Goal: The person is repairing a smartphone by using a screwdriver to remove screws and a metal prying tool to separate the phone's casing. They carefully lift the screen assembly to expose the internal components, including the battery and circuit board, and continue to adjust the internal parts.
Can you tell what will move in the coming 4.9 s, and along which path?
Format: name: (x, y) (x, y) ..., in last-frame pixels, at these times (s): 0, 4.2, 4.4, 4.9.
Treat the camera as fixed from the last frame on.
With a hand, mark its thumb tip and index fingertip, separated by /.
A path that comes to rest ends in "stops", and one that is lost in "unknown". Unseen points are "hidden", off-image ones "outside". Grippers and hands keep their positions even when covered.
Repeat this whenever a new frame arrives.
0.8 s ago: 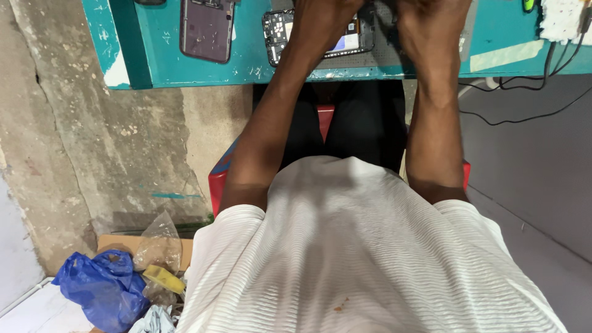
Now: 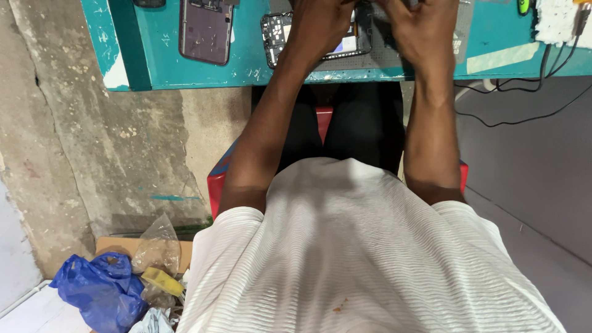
opened smartphone with exposed battery: (317, 37) (329, 27) (326, 27) (322, 27)
dark blue and orange screwdriver: hidden (455, 12) (447, 18) (428, 26)
left hand: outside/(353, 2) outside (362, 45)/(363, 8) (358, 47)/(361, 16)
right hand: outside (417, 23)/(517, 3) (407, 29)/(504, 6) (396, 33)/(479, 16)

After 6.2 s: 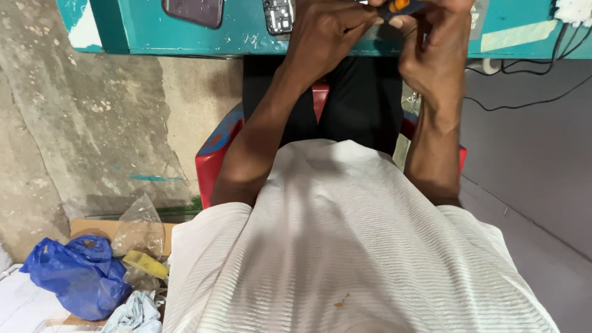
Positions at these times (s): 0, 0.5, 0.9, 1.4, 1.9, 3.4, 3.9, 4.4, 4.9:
left hand: (372, 20)/(372, 16) (377, 17)/(372, 9) (373, 13)/(371, 0) (372, 13)/(375, 1) (378, 9)/(371, 2) (362, 28)/(364, 20) (364, 33)/(362, 34) (360, 36)/(363, 32) (360, 37)/(363, 31)
right hand: (397, 12)/outside (394, 7)/outside (383, 4)/outside (381, 10)/outside (387, 2)/outside (371, 19)/outside (373, 30)/outside (377, 25)/outside (368, 34)/outside

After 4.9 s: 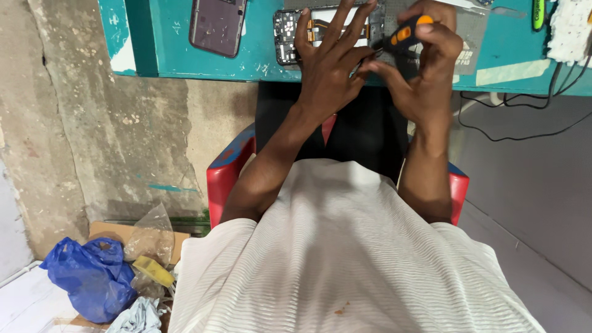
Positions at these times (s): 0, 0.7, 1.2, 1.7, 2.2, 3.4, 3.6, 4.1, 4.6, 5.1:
opened smartphone with exposed battery: (329, 34) (335, 31) (335, 31) (335, 31) (335, 30) (316, 15) stops
dark blue and orange screwdriver: (401, 38) (513, 16) (528, 13) (486, 8) (471, 14) (461, 4) stops
left hand: (368, 58)/(371, 53) (340, 16)/(337, 9) outside outside (294, 40)/(295, 24) (271, 55)/(285, 47) (270, 51)/(283, 45) stops
right hand: (375, 57)/(425, 27) (476, 31)/(578, 19) (486, 27)/(579, 7) (476, 34)/outside (471, 35)/(482, 6) outside outside outside outside outside

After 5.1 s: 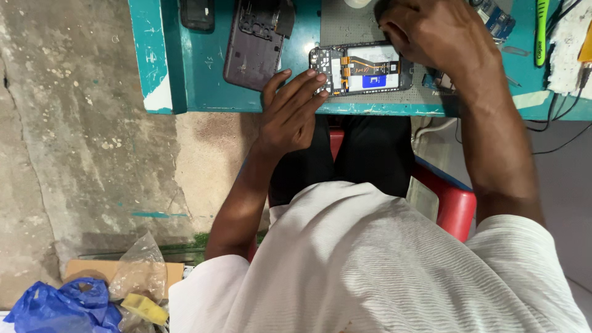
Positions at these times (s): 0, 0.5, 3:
right hand: (393, 23)/(393, 20) (391, 26)/(394, 20) (365, 29)/(367, 21)

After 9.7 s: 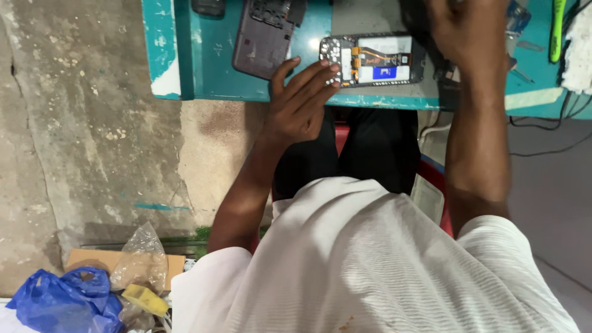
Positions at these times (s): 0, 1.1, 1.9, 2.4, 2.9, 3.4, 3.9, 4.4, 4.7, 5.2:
opened smartphone with exposed battery: (372, 61) (383, 72) (375, 71) (371, 73) (375, 69) (399, 78) (407, 79) (409, 86) (402, 92) (361, 88)
left hand: (315, 90)/(336, 82) (382, 85)/(386, 72) (384, 83)/(386, 68) (380, 84)/(381, 73) (374, 88)/(379, 83) (413, 124)/(414, 112) (432, 137)/(430, 128) (444, 152)/(458, 112) (435, 155)/(408, 43) (344, 125)/(383, 78)
right hand: outside (397, 107)/(475, 46) (423, 80)/(441, 58) (428, 73)/(435, 62) (429, 101)/(446, 68) (474, 112)/(498, 89) (483, 125)/(509, 108) (471, 132)/(486, 119) (472, 126)/(483, 118) unknown

